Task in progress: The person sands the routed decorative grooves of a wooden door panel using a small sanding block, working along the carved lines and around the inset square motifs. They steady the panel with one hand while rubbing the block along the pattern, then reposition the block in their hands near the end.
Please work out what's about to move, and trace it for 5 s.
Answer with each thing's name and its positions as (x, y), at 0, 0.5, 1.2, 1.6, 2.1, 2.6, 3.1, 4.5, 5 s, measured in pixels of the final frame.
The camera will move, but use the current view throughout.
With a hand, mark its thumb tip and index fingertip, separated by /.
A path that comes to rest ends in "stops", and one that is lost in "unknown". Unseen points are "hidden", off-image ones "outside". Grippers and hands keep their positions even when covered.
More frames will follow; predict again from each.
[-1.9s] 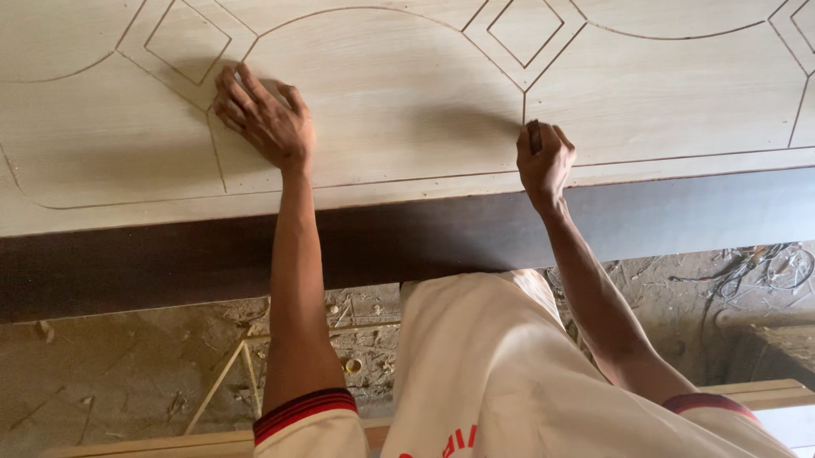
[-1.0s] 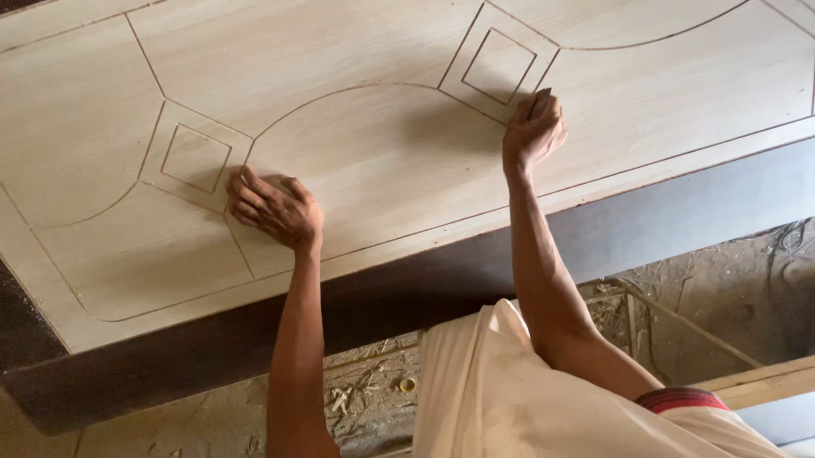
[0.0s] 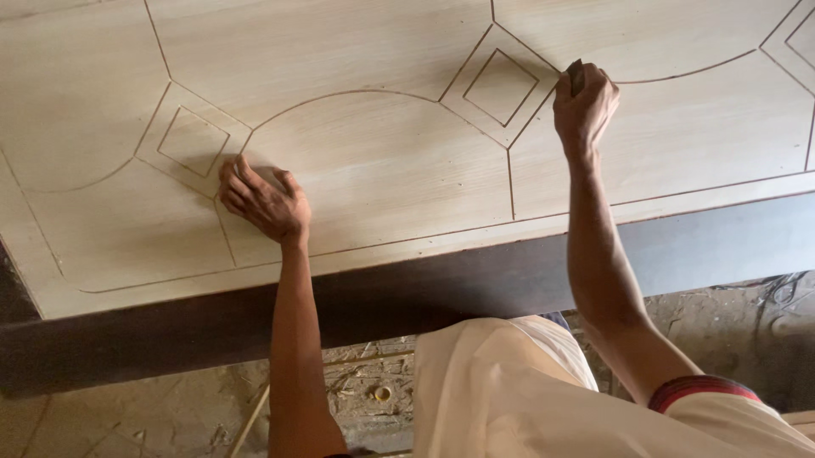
small dark brown sanding block: (576, 75) (522, 36) (554, 60) (505, 15) (508, 24) (456, 101) (543, 79) (482, 72) (529, 122)
right hand: (570, 60)/(570, 81) (513, 27)/(511, 38) (540, 52)/(543, 57) (490, 17)/(496, 20) (517, 17)/(500, 21) (472, 92)/(452, 96) (528, 86)/(532, 89) (461, 75)/(467, 74) (509, 114)/(512, 112)

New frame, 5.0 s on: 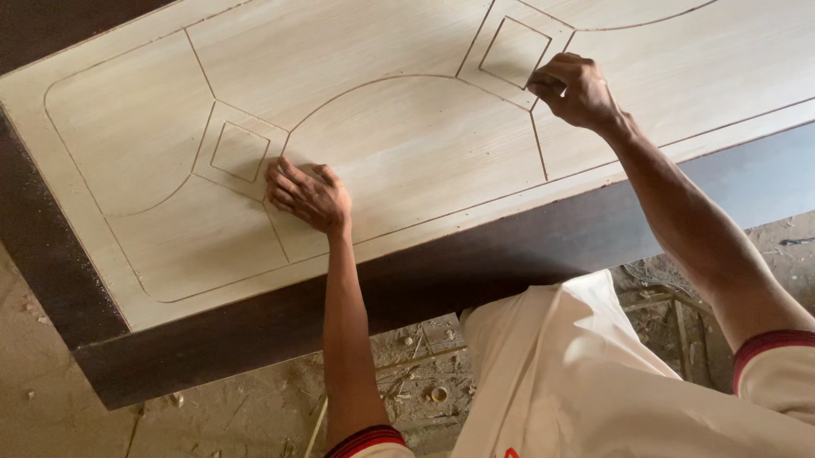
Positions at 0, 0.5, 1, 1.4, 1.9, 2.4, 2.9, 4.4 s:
small dark brown sanding block: (544, 84) (531, 85) (524, 83) (506, 80) (570, 52) (558, 57) (515, 42) (560, 57)
left hand: (315, 158)/(274, 150) (314, 159)/(275, 151) (310, 167)/(275, 157) (310, 167)/(273, 158) (328, 69)/(289, 59) (326, 68)/(282, 64) (327, 78)/(284, 73) (332, 68)/(281, 75)
right hand: (522, 80)/(525, 77) (512, 82)/(516, 80) (509, 81)/(513, 79) (485, 74)/(491, 74) (550, 50)/(561, 53) (549, 61)/(557, 61) (517, 40)/(520, 46) (568, 47)/(558, 53)

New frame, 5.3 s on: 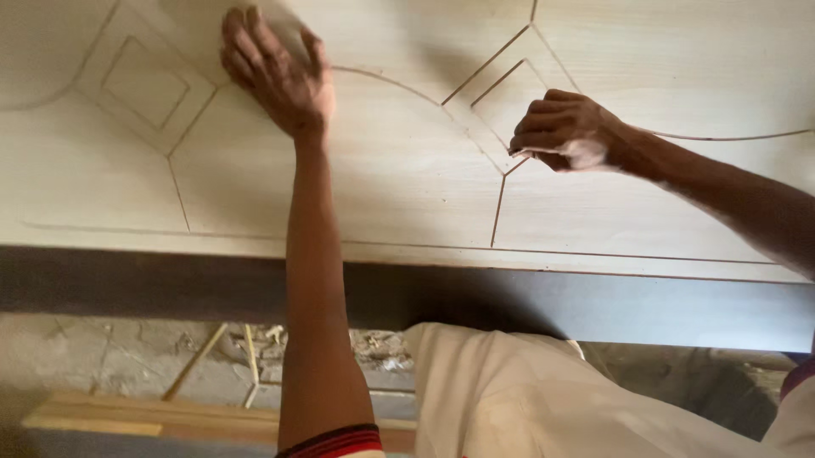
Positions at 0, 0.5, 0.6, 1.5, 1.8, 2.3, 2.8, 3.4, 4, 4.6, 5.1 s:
small dark brown sanding block: (517, 151) (703, 200) (738, 213) (786, 112) (770, 111) (776, 119) (721, 129) (573, 105) outside (783, 252) (756, 249)
left hand: (306, 15)/outside (317, 15)/outside (351, 43)/(285, 14) (482, 143)/(433, 128) (477, 144)/(430, 130) (486, 143)/(434, 130) (474, 152)/(428, 138) (480, 154)/(432, 138) (471, 140)/(423, 125) (469, 135)/(417, 121) (501, 177)/(464, 164)
right hand: (531, 142)/(522, 142) (690, 195)/(699, 195) (724, 202)/(730, 204) (774, 109)/(772, 100) (757, 111)/(761, 96) (763, 118)/(770, 104) (705, 131)/(713, 124) (585, 97)/(579, 97) outside (777, 249)/(778, 246) (748, 245)/(756, 256)

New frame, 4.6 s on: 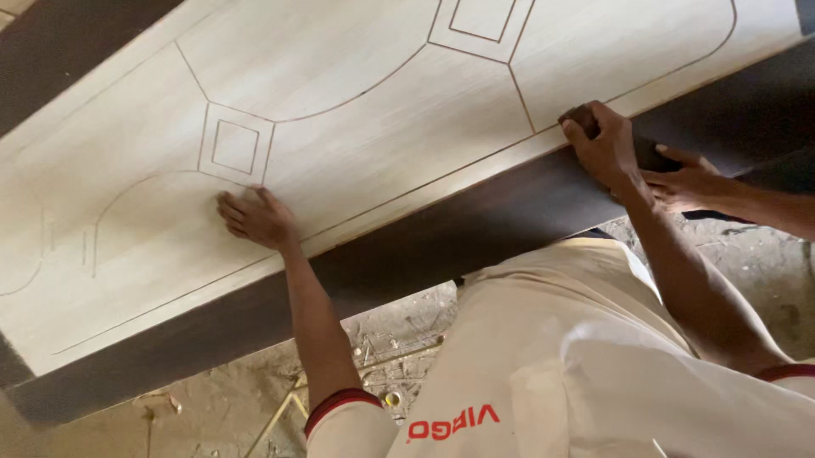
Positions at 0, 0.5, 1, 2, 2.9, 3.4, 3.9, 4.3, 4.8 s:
small dark brown sanding block: (579, 121) (545, 133) (551, 129) (563, 133) (574, 143) (569, 127) (580, 109) (563, 130) (570, 145)
left hand: (253, 178)/(217, 188) (300, 193)/(261, 198) (302, 196)/(261, 200) (303, 200)/(262, 205) (303, 199)/(267, 202) (312, 201)/(276, 201) (351, 245)/(317, 244) (309, 264)/(278, 277) (315, 269)/(285, 280)
right hand: (567, 122)/(578, 118) (533, 134)/(553, 138) (539, 129)/(555, 134) (545, 131)/(560, 131) (561, 142)/(574, 148) (551, 140)/(560, 128) (565, 117)/(570, 102) (555, 136)/(563, 131) (558, 147)/(570, 152)

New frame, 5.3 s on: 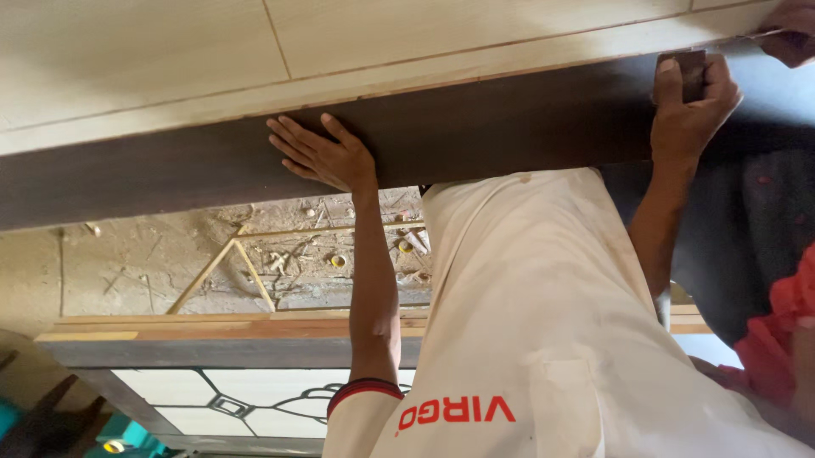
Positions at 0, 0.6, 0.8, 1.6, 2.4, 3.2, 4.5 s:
small dark brown sanding block: (684, 75) (710, 22) (714, 22) outside outside outside outside
left hand: (324, 116)/(279, 116) (320, 111)/(278, 106) (309, 108)/(276, 105) (226, 110)/(197, 116) outside outside outside
right hand: (668, 68)/(677, 78) (693, 11)/(708, 15) (698, 9)/(718, 11) outside outside outside outside

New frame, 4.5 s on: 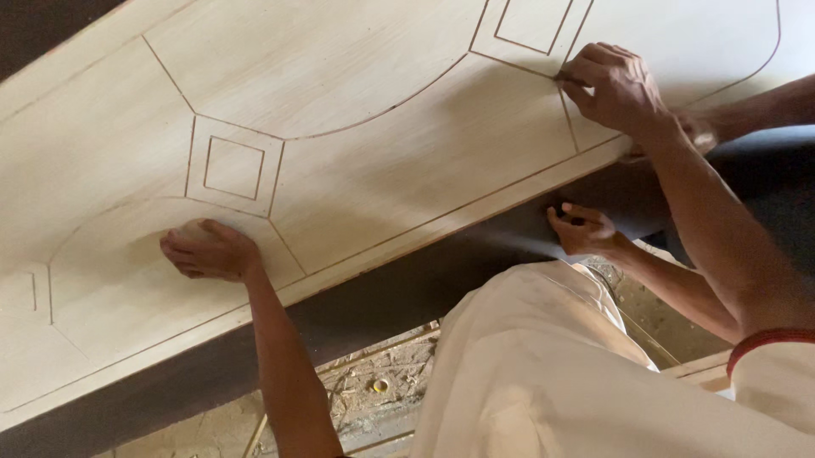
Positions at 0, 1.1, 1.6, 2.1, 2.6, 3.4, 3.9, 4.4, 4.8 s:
small dark brown sanding block: (564, 80) outside (558, 38) (528, 208) (478, 256) (488, 237) (441, 279) (386, 362) (367, 387)
left hand: (193, 215)/(156, 226) (201, 208)/(163, 221) (208, 199)/(177, 211) (207, 184)/(168, 196) (301, 266)/(266, 260) (319, 289)/(303, 291) (242, 292)/(225, 295) (275, 329)/(250, 322) (254, 366)/(245, 356)
right hand: (562, 82)/(570, 78) outside (532, 40)/(545, 37) (511, 211)/(516, 201) (466, 265)/(467, 253) (475, 242)/(477, 237) (432, 284)/(434, 278) (378, 371)/(379, 357) (361, 395)/(362, 384)

